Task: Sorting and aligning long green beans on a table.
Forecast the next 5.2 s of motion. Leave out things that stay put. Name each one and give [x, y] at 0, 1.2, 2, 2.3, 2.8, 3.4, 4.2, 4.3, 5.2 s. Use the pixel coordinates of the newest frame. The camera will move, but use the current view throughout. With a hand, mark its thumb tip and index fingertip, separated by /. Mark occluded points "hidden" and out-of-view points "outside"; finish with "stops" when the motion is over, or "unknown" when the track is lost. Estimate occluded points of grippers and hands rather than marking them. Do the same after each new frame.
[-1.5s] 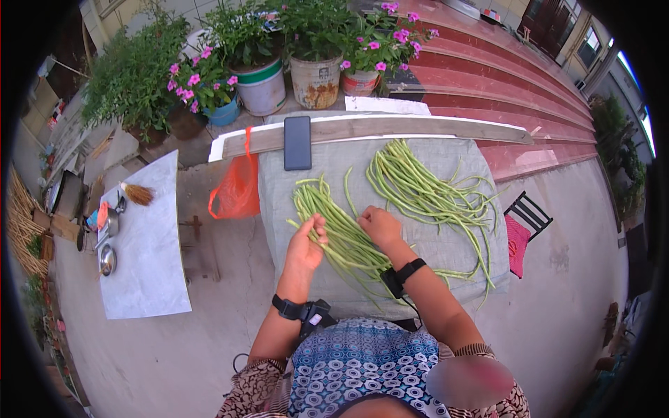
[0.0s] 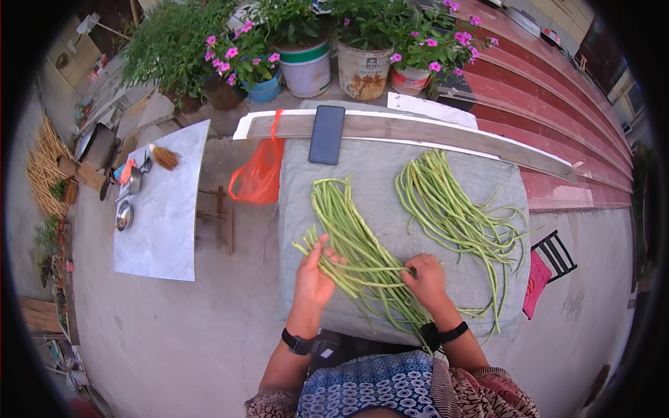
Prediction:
bunch of long green beans: [340, 276] [345, 302] [337, 308] [342, 298] [351, 299] [353, 300] [346, 291] [347, 290] [355, 286]
single long green bean: [378, 269] [385, 295] [394, 294] [405, 288] [397, 297] [393, 297] [389, 282] stops
left hand: [315, 243]/[325, 236] [302, 282]/[307, 276] [288, 297]/[293, 294] [302, 281]/[306, 279] [319, 278]/[325, 274] [320, 280]/[325, 274] [312, 273]/[318, 268] [313, 271]/[319, 267] [323, 268]/[329, 262]
right hand: [407, 273]/[410, 269] [438, 294]/[439, 289] [450, 286]/[452, 278] [478, 278]/[482, 266] [459, 299]/[457, 305] [464, 296]/[464, 300] [462, 292]/[461, 295] [463, 292]/[462, 294] [463, 285]/[465, 286]

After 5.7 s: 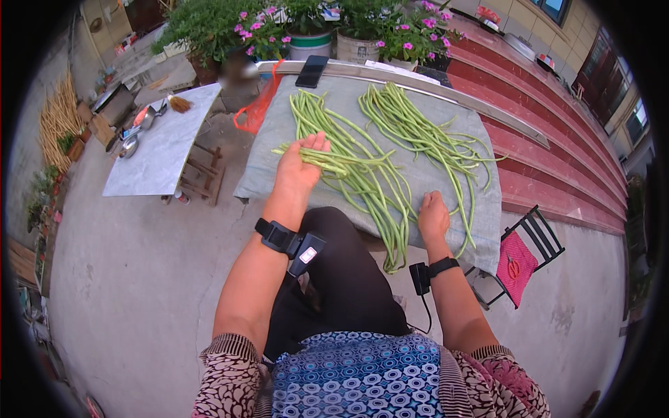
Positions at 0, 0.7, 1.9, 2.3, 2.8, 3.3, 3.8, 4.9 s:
bunch of long green beans: [332, 163] [384, 165] [369, 182] [366, 183] [368, 194] [371, 193] stops
single long green bean: hidden hidden hidden hidden [378, 165] [388, 137] [388, 189] hidden
left hand: [298, 142]/[308, 137] [353, 137]/[362, 136] [336, 156]/[338, 156] [336, 158]/[342, 155] [336, 155]/[340, 159] [337, 155]/[342, 161] [337, 153]/[348, 155] [336, 150]/[341, 153]
right hand: [427, 196]/[430, 202] [432, 205]/[433, 212] [403, 191]/[399, 177] [397, 196]/[395, 183] [386, 176]/[386, 167] [390, 148]/[394, 144] [401, 199]/[400, 191] [432, 225]/[430, 221]

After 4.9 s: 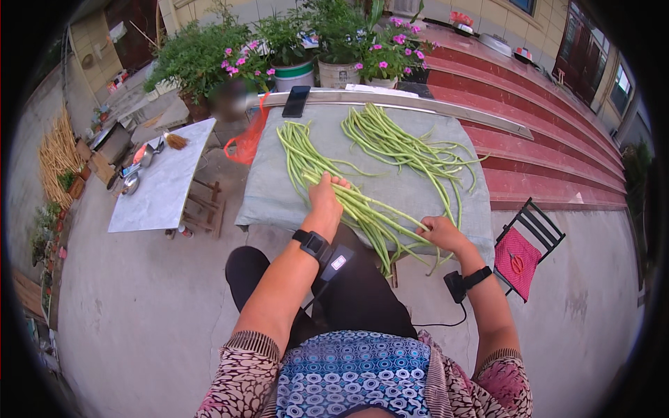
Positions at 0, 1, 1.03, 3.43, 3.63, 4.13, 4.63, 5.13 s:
bunch of long green beans: [364, 209] [330, 187] [330, 187] [335, 205] [342, 209] [335, 217] [330, 214] [319, 208]
left hand: [324, 174]/[329, 176] [270, 179]/[280, 178] [271, 178]/[281, 177] [290, 176]/[297, 179] [295, 179]/[302, 182] [287, 171]/[291, 177] [277, 169]/[280, 175] [263, 167]/[266, 171]
right hand: [423, 233]/[420, 229] [434, 209]/[431, 202] [434, 209]/[430, 202] [479, 74]/[483, 72] [410, 232]/[423, 230] [427, 373]/[422, 358] [416, 353]/[411, 343] [406, 343]/[396, 343]

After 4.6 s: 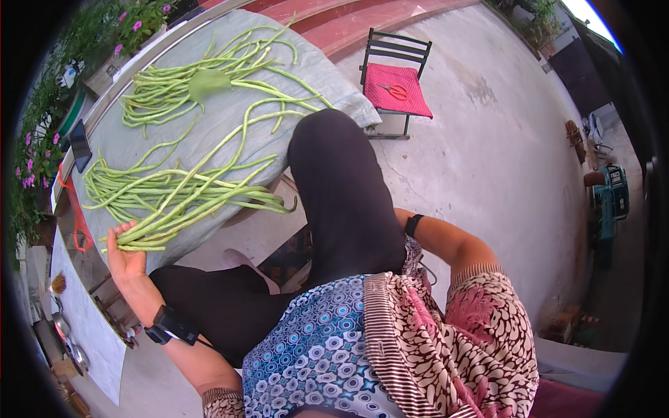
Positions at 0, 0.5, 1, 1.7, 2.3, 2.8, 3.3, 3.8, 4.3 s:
bunch of long green beans: [183, 209] [175, 208] [166, 216] [174, 214] [176, 213] [179, 216] [187, 223] [184, 213] [180, 223]
left hand: [109, 227]/[115, 229] [103, 234]/[108, 235] [100, 239]/[103, 241] [107, 229]/[112, 232] [110, 231]/[114, 234] [114, 235]/[118, 237] [116, 230]/[121, 231] [122, 212]/[126, 216] [121, 212]/[126, 213]
right hand: [376, 239]/[363, 234] [358, 245]/[350, 249] [389, 271]/[385, 275] [408, 300]/[400, 290] [386, 273]/[387, 272] [371, 261]/[372, 260] [380, 205]/[385, 206] [369, 225]/[360, 220] [367, 202]/[356, 201]

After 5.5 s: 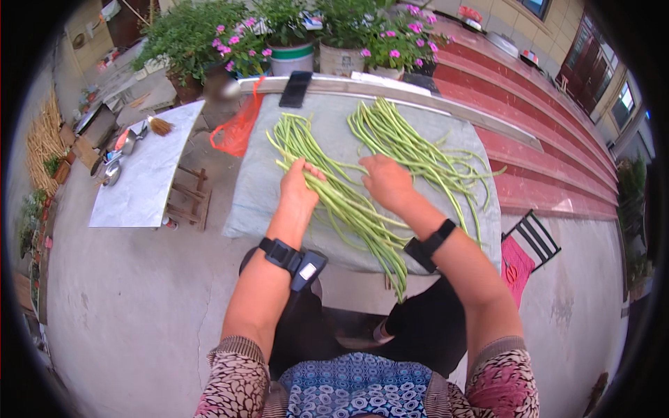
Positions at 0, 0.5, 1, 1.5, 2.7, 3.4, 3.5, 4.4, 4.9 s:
bunch of long green beans: [343, 207] [338, 209] [344, 199] [344, 191] [328, 198] [326, 205] [326, 204] [338, 203] [338, 204]
single long green bean: [350, 167] [337, 160] [355, 186] hidden hidden hidden hidden hidden hidden
single long green bean: hidden hidden hidden hidden hidden [317, 155] [317, 155] [321, 145] [334, 197]
left hand: [301, 157]/[304, 163] [295, 167]/[300, 168] [303, 159]/[313, 156] [299, 148]/[303, 140] [287, 155]/[295, 154] [295, 164]/[297, 166] [296, 164]/[299, 165] [301, 165]/[306, 165] [305, 164]/[314, 163]
right hand: [363, 178]/[364, 165] [355, 170]/[359, 165] [374, 199]/[372, 198] [388, 214]/[388, 209] [365, 212]/[367, 206] [323, 158]/[333, 156] [323, 159]/[333, 156] [346, 158]/[347, 157] [359, 233]/[360, 230]

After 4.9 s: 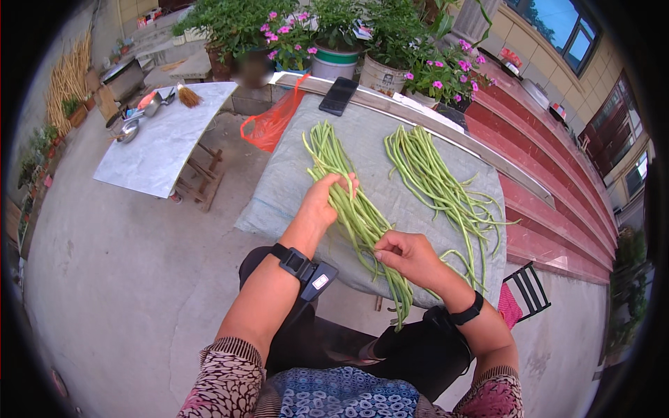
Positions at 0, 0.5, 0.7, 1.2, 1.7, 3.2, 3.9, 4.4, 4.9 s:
bunch of long green beans: [364, 223] [359, 228] [361, 228] [360, 227] [364, 230] [362, 219] [348, 227] [349, 225] [355, 226]
left hand: [338, 175]/[346, 175] [329, 172]/[334, 177] [333, 169]/[335, 174] [336, 175]/[336, 177] [335, 176]/[335, 176] [334, 160]/[336, 159] [317, 172]/[318, 177] [318, 175]/[319, 177] [317, 169]/[326, 167]
right hand: [380, 256]/[381, 253] [382, 266]/[385, 265] [385, 208]/[387, 211] [360, 190]/[364, 197] [369, 195]/[368, 198] [388, 212]/[386, 211] [359, 188]/[363, 188] [354, 185]/[356, 184] [367, 219]/[368, 218]

